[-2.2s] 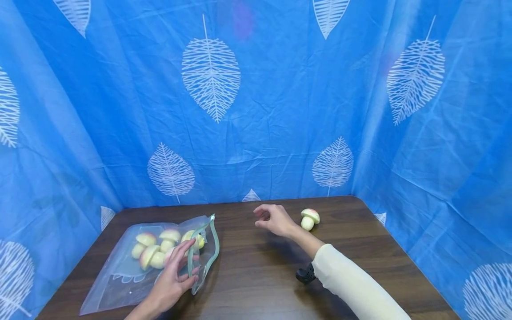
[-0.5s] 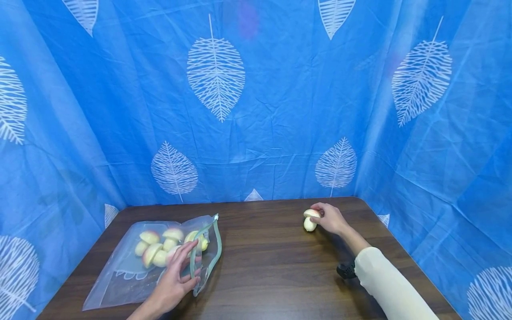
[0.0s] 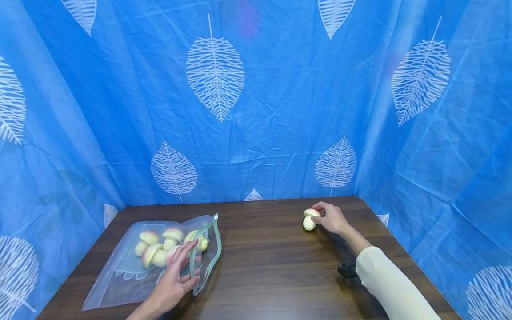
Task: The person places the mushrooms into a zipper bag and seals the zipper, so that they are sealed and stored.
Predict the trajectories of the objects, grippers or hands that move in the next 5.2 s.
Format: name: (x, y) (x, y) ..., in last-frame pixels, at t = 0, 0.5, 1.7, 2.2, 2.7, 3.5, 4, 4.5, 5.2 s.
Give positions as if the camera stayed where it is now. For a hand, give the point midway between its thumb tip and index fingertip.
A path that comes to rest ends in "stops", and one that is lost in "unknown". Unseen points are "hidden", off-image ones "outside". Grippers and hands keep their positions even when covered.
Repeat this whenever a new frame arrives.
toy mushroom with pink cap: (310, 219) (300, 218) (271, 223) (256, 227) (240, 232) (212, 244) (209, 246) (203, 247) (200, 250)
left hand: (199, 260) (200, 261) (200, 260) (200, 260) (200, 261) (202, 261) (203, 262) (203, 263) (215, 264)
right hand: (314, 214) (304, 212) (274, 219) (259, 222) (243, 227) (216, 240) (209, 242) (211, 242) (225, 227)

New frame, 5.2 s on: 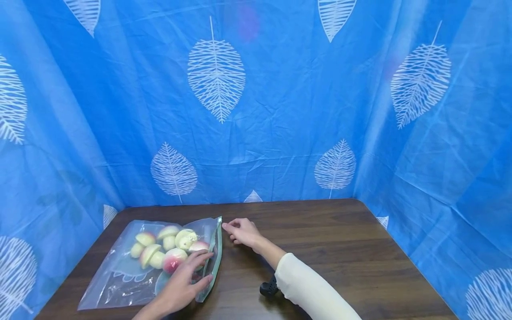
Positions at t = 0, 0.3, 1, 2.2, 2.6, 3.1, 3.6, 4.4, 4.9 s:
left hand: (215, 265) (217, 264) (206, 252) (209, 201) (213, 210) (212, 222) (210, 222) (211, 218) (210, 217)
right hand: (225, 228) (218, 231) (216, 234) (214, 238) (214, 237) (216, 239) (216, 239) (216, 218) (215, 219)

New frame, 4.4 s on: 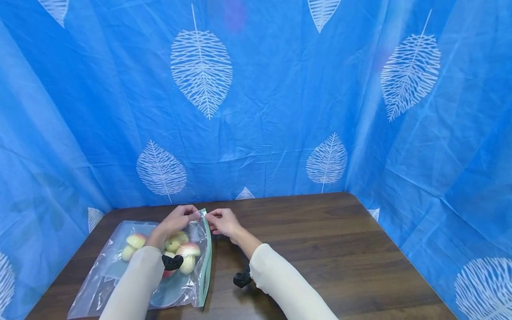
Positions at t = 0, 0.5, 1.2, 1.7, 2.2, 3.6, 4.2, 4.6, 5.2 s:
right hand: (206, 217) (205, 218) (205, 222) (206, 224) (207, 226) (207, 233) (208, 236) (209, 238) (209, 241)

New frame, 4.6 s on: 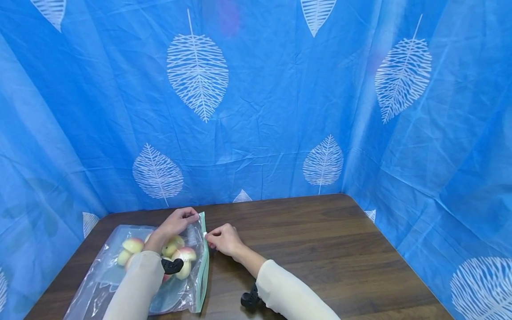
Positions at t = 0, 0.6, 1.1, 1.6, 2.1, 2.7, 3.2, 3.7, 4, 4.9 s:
right hand: (206, 240) (206, 243) (206, 247) (206, 251) (205, 255) (204, 261) (203, 267) (203, 269) (203, 273) (203, 281)

